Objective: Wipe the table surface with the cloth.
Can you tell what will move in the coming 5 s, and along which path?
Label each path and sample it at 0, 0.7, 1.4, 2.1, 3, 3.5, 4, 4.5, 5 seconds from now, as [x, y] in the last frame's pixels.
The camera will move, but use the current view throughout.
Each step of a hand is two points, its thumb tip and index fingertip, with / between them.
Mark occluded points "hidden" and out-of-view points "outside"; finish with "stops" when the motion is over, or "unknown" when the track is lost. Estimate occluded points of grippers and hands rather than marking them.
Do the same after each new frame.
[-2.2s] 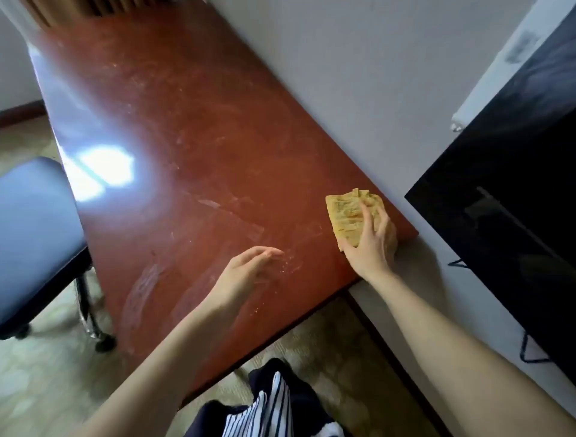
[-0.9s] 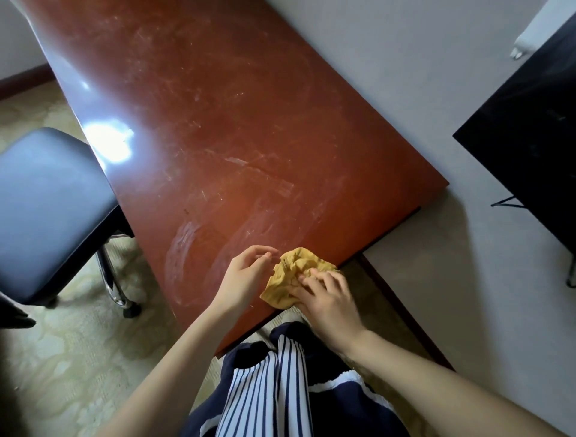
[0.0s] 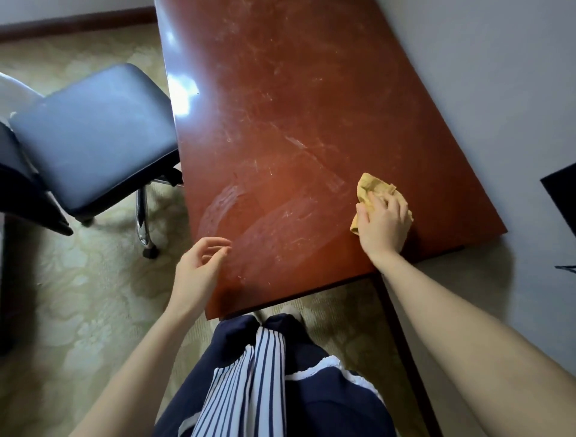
yellow cloth: [378, 200] [334, 220] [274, 278] [311, 175] [276, 285] [319, 194] [222, 270] [218, 308] [196, 201]
left hand: [226, 249]/[233, 243] [237, 307]/[190, 247] [229, 309]/[191, 246] [217, 309]/[191, 250] [222, 299]/[192, 236] [229, 306]/[194, 246] [212, 319]/[188, 271] [175, 305]/[173, 280] [155, 274]/[158, 253]
right hand: [362, 204]/[371, 195] [330, 233]/[332, 215] [276, 294]/[270, 279] [308, 177]/[313, 168] [287, 305]/[272, 293] [318, 201]/[321, 190] [223, 283]/[213, 272] [226, 309]/[222, 308] [201, 205]/[202, 197]

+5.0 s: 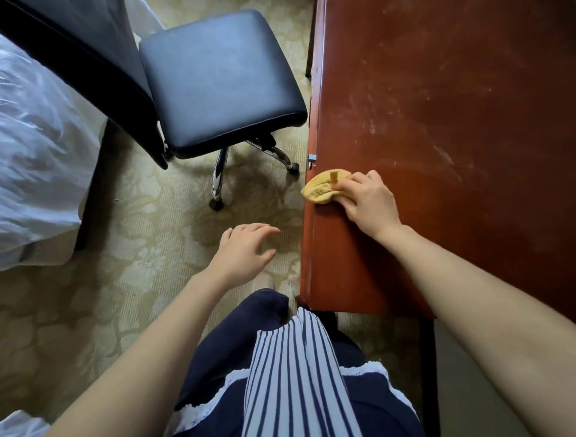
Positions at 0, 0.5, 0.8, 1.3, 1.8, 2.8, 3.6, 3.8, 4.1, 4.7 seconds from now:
yellow cloth: [330, 187] [352, 248] [452, 287] outside [486, 280] [492, 237] outside [575, 226] [498, 246] outside
left hand: [275, 246]/[279, 225] [322, 214]/[329, 186] [382, 252]/[384, 210] [439, 286]/[428, 213] [423, 292]/[427, 217] [414, 286]/[423, 216] [433, 287]/[422, 216] [432, 289]/[421, 217] [432, 290]/[421, 216] [451, 260]/[430, 213]
right hand: [335, 193]/[336, 184] [353, 268]/[355, 251] [447, 307]/[459, 288] outside [482, 296]/[486, 280] [494, 245]/[497, 233] outside [574, 232]/outside [493, 258]/[495, 240] outside

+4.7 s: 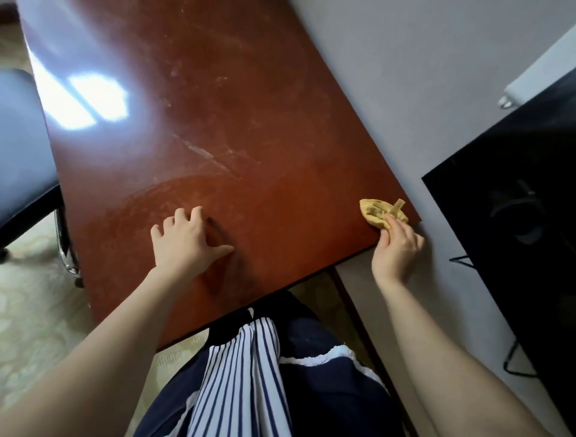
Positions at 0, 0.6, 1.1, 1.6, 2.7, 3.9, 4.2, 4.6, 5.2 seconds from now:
yellow cloth: [384, 214] [348, 141] [261, 190] [320, 195] [203, 166] [207, 286] [293, 234] [364, 177] [270, 201]
left hand: [234, 244]/[200, 211] [230, 236]/[199, 197] [217, 232]/[197, 198] [224, 253]/[198, 199] [173, 281]/[117, 258] [145, 328]/[148, 260] [173, 300]/[184, 237] [204, 269]/[206, 216] [161, 284]/[172, 234]
right hand: [385, 232]/[386, 215] [343, 146]/[347, 134] [258, 208]/[255, 191] [326, 212]/[322, 194] [203, 179]/[198, 162] [218, 308]/[211, 287] [294, 252]/[297, 233] [361, 189]/[368, 176] [265, 214]/[273, 203]

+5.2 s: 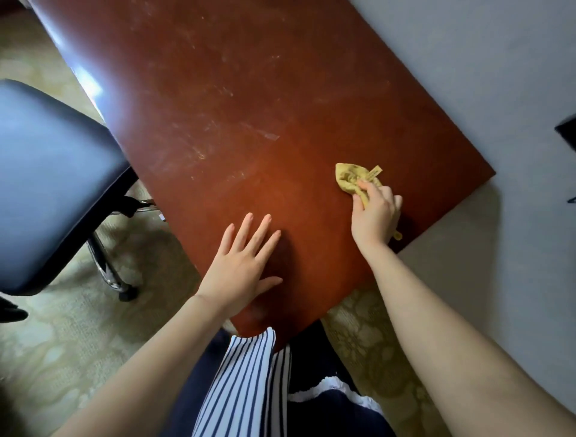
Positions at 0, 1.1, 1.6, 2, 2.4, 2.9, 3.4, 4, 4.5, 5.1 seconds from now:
yellow cloth: [359, 181] [205, 259] [135, 157] [115, 121] [156, 128] [244, 194] [287, 150] [213, 204] [309, 206] [299, 213]
left hand: [279, 279]/[275, 229] [123, 294]/[123, 234] [104, 188]/[88, 138] [100, 147]/[82, 99] [133, 149]/[130, 87] [146, 162]/[143, 87] [160, 188]/[131, 125] [175, 216]/[163, 145] [194, 219]/[188, 151] [189, 215]/[188, 157]
right hand: [357, 195]/[360, 182] [202, 274]/[209, 256] [140, 169]/[133, 154] [120, 135]/[111, 116] [155, 148]/[154, 124] [237, 209]/[246, 192] [283, 160]/[291, 148] [219, 224]/[203, 205] [312, 222]/[315, 204] [299, 208]/[317, 217]

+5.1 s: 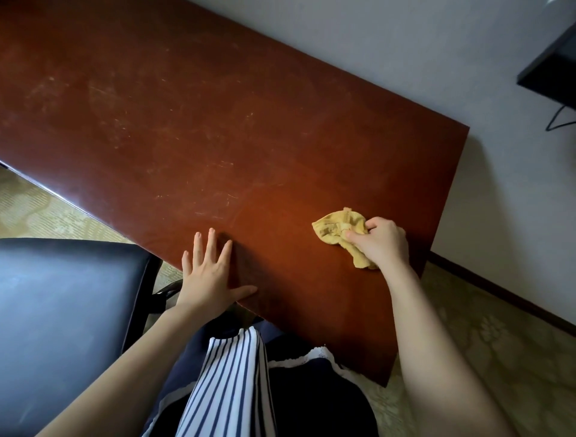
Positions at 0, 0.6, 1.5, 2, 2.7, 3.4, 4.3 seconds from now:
yellow cloth: [345, 233] [379, 177] [309, 241] [303, 198] [237, 239] [245, 177] [227, 278]
left hand: [257, 283]/[227, 233] [262, 266]/[238, 221] [246, 270]/[225, 229] [225, 279]/[196, 234] [210, 266]/[160, 223] [198, 267]/[153, 230] [150, 277]/[140, 228]
right hand: [344, 230]/[360, 230] [388, 167]/[396, 166] [307, 259]/[307, 226] [310, 212]/[303, 197] [244, 259]/[230, 243] [248, 177]/[245, 162] [243, 279]/[228, 282]

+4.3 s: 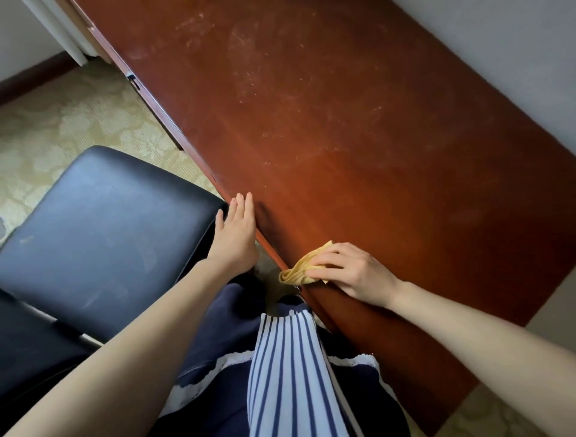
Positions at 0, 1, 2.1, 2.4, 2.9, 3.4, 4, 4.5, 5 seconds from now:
yellow cloth: [310, 267] [316, 239] [446, 151] [372, 159] [432, 210] [523, 171] [426, 214] [406, 263] [418, 283]
left hand: [239, 238]/[245, 189] [290, 233]/[277, 186] [368, 237]/[351, 173] [367, 238]/[348, 168] [369, 239]/[357, 168] [369, 239]/[356, 169] [370, 236]/[362, 169] [391, 255]/[388, 246] [398, 269]/[396, 259]
right hand: [324, 274]/[309, 271] [332, 256]/[316, 243] [452, 163]/[452, 145] [385, 170]/[369, 154] [450, 230]/[436, 213] [532, 185]/[533, 168] [437, 234]/[427, 215] [413, 288]/[401, 280] [434, 298]/[445, 282]

